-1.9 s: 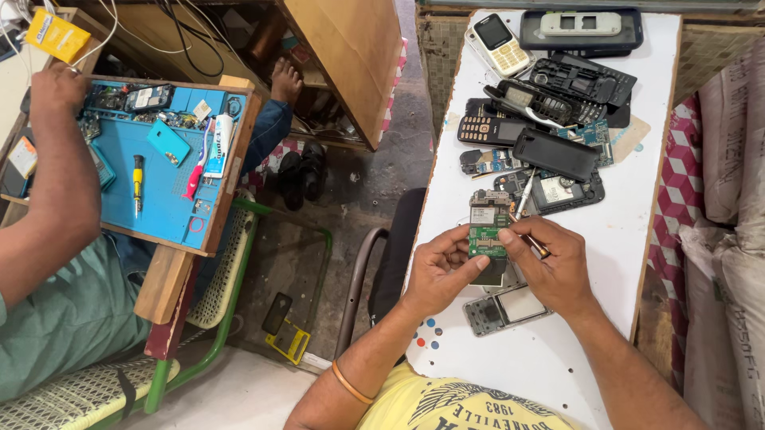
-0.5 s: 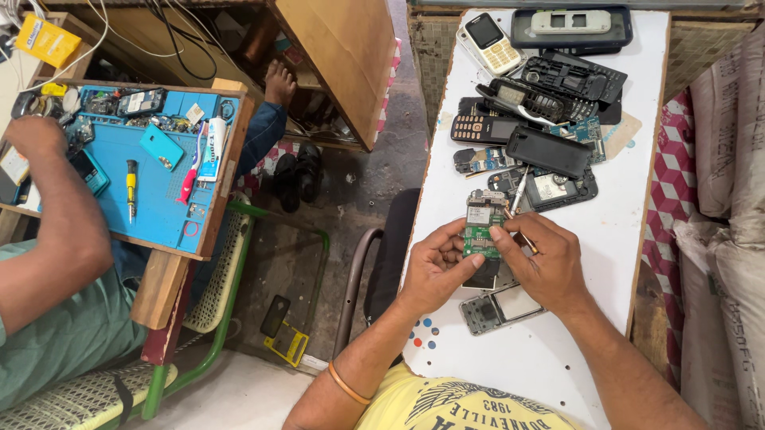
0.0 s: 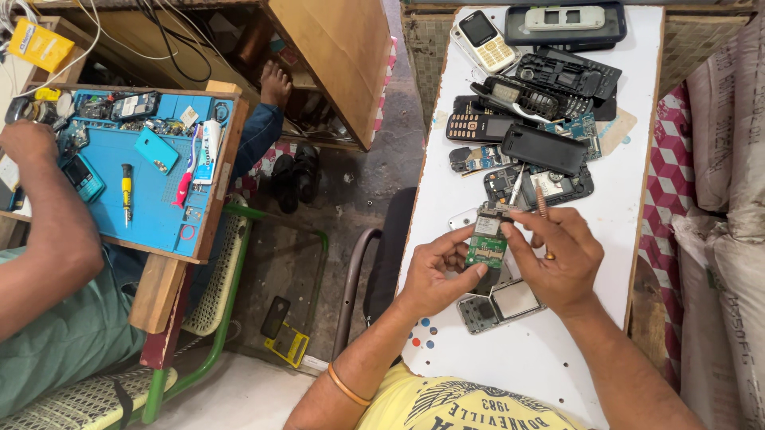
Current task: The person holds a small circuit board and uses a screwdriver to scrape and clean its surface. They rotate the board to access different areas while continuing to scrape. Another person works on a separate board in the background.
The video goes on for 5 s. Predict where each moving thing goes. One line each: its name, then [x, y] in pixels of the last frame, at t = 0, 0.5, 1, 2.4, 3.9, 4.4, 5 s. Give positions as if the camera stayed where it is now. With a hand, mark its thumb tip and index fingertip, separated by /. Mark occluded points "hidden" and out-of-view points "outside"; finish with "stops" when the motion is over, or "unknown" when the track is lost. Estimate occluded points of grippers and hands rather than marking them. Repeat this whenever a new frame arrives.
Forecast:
green circuit board with attached display: [488, 247] [490, 251] [489, 248] [499, 253] [488, 242] [487, 239] [479, 231]
thin copper-coloured screwdriver: [543, 215] [533, 207] [526, 216] [541, 218] [538, 209] [535, 208] [541, 203]
left hand: [481, 270]/[479, 229] [488, 274]/[484, 231] [484, 271]/[481, 230] [490, 277]/[491, 239] [479, 262]/[473, 215] [479, 259]/[473, 213] [470, 249]/[463, 208]
right hand: [506, 228]/[515, 210] [505, 229]/[512, 221] [506, 235]/[508, 225] [517, 237]/[519, 217] [515, 227]/[514, 198] [513, 226]/[514, 195] [519, 220]/[521, 193]

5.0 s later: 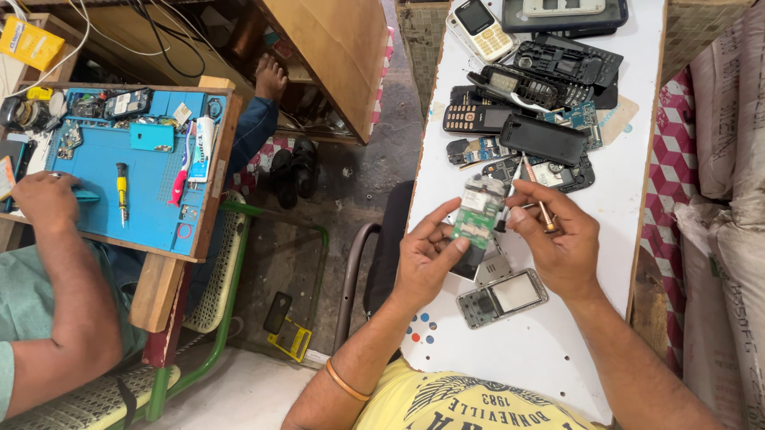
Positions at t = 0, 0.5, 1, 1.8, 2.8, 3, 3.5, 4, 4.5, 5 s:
green circuit board with attached display: [476, 225] [455, 210] [459, 210] [465, 238] [453, 229] [451, 230] [432, 214] stops
thin copper-coloured screwdriver: [538, 195] [544, 194] [547, 197] [500, 220] [497, 220] [496, 220] [501, 236] [484, 242] [487, 236] [480, 241]
left hand: [466, 243]/[459, 201] [454, 232]/[439, 193] [468, 245]/[442, 192] [435, 239]/[438, 231] [444, 231]/[438, 199] [439, 229]/[432, 205] [418, 217]/[409, 190] [417, 219]/[407, 189] [422, 219]/[408, 189] [424, 219]/[409, 187]
right hand: [516, 213]/[517, 185] [525, 210]/[524, 186] [527, 208]/[526, 186] [500, 229]/[482, 221] [482, 243]/[475, 224] [482, 236]/[475, 220] [493, 239]/[484, 218] [472, 248]/[466, 227] [475, 239]/[469, 222] [472, 247]/[465, 231]

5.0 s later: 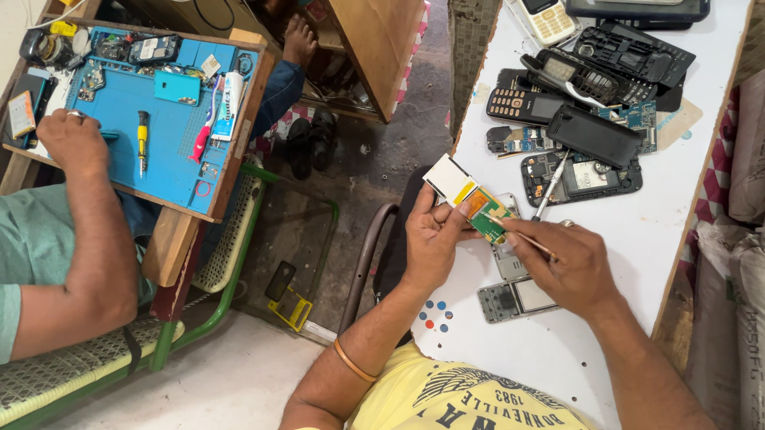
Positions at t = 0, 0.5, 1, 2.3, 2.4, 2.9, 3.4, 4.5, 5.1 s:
green circuit board with attached display: [471, 201] [472, 201] [471, 201] [472, 202] [471, 202] [489, 221] [497, 220] [501, 210] [501, 210]
thin copper-coloured screwdriver: [521, 235] [514, 241] [524, 233] [524, 228] [532, 225] [528, 214] [542, 221] [552, 224] [552, 224]
left hand: [464, 206]/[449, 170] [464, 205]/[456, 178] [463, 206]/[454, 177] [465, 206]/[456, 178] [464, 207]/[457, 178] [484, 226]/[465, 173] [481, 223]/[464, 171] [479, 221]/[475, 185] [479, 220]/[480, 191]
right hand: [512, 240]/[506, 223] [505, 246]/[499, 228] [514, 237]/[510, 217] [517, 232]/[516, 217] [524, 224]/[522, 209] [515, 228]/[512, 217] [518, 229]/[516, 215] [527, 226]/[520, 211] [528, 226]/[519, 210]

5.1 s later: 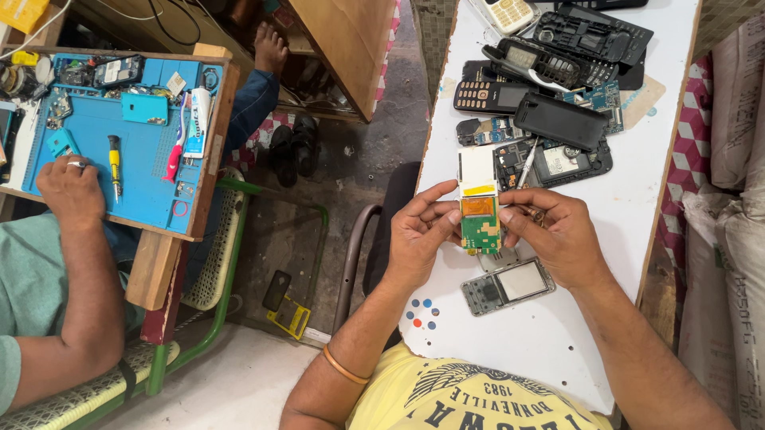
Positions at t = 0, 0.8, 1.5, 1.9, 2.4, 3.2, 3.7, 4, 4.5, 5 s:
green circuit board with attached display: [478, 203] [479, 201] [470, 210] [450, 190] [447, 188] stops
thin copper-coloured screwdriver: [530, 213] [528, 210] [521, 204] [504, 224] [498, 224] [494, 220] [493, 211] [493, 211] [492, 209] [510, 202]
left hand: [456, 215]/[456, 185] [458, 213]/[456, 182] [455, 215]/[461, 194] [438, 201]/[438, 186] [434, 198]/[435, 185] stops
right hand: [506, 217]/[497, 201] [506, 216]/[499, 200] [510, 209]/[500, 192] [497, 236]/[486, 210] [494, 227]/[485, 208] [494, 226]/[485, 206] [498, 219]/[491, 199] [498, 217]/[491, 199] [498, 215]/[491, 201] [510, 208]/[502, 188]

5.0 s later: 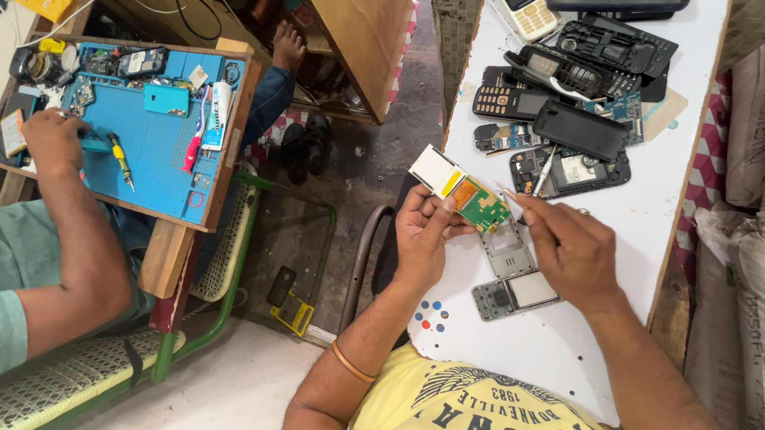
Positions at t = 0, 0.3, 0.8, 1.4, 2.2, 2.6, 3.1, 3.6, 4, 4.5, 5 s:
green circuit board with attached display: [460, 190] [466, 195] [518, 225] [523, 249] [499, 220] [498, 219] [499, 218] [495, 216] stops
thin copper-coloured screwdriver: [527, 207] [535, 197] [545, 185] [543, 205] [544, 226] [528, 233] [533, 226] [523, 231] [536, 224] [535, 224] [518, 237]
left hand: [448, 199]/[448, 189] [457, 209]/[455, 190] [502, 280]/[509, 222] [505, 245]/[517, 246] [480, 224]/[489, 222] [481, 224]/[489, 222] [482, 223]/[490, 219] [478, 223]/[484, 224] stops
right hand: [527, 213]/[520, 192] [535, 209]/[525, 190] [564, 195]/[549, 194] [538, 208]/[531, 208] [556, 224]/[539, 215] [519, 235]/[523, 219] [527, 225]/[528, 214] [517, 233]/[518, 221] [525, 221]/[527, 213] [523, 222]/[526, 212] [510, 236]/[512, 228]

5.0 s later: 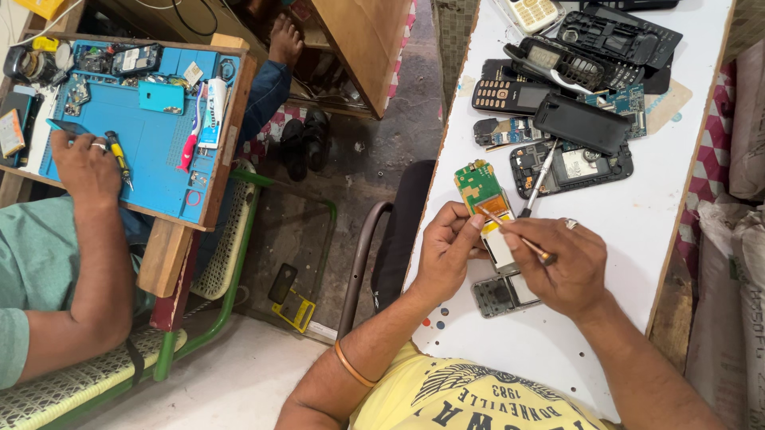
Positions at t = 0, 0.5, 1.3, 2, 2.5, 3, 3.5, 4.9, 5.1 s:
thin copper-coloured screwdriver: [519, 235] [526, 230] [518, 234] [522, 230] [524, 231] [532, 227] [519, 234] [539, 211] [539, 211]
right hand: [510, 235]/[513, 227] [514, 228]/[518, 220] [509, 235]/[513, 225] [516, 230]/[518, 221] [516, 231]/[519, 220] [521, 225]/[524, 216] [512, 233]/[513, 225] [519, 221]/[520, 205] [518, 221]/[520, 205]

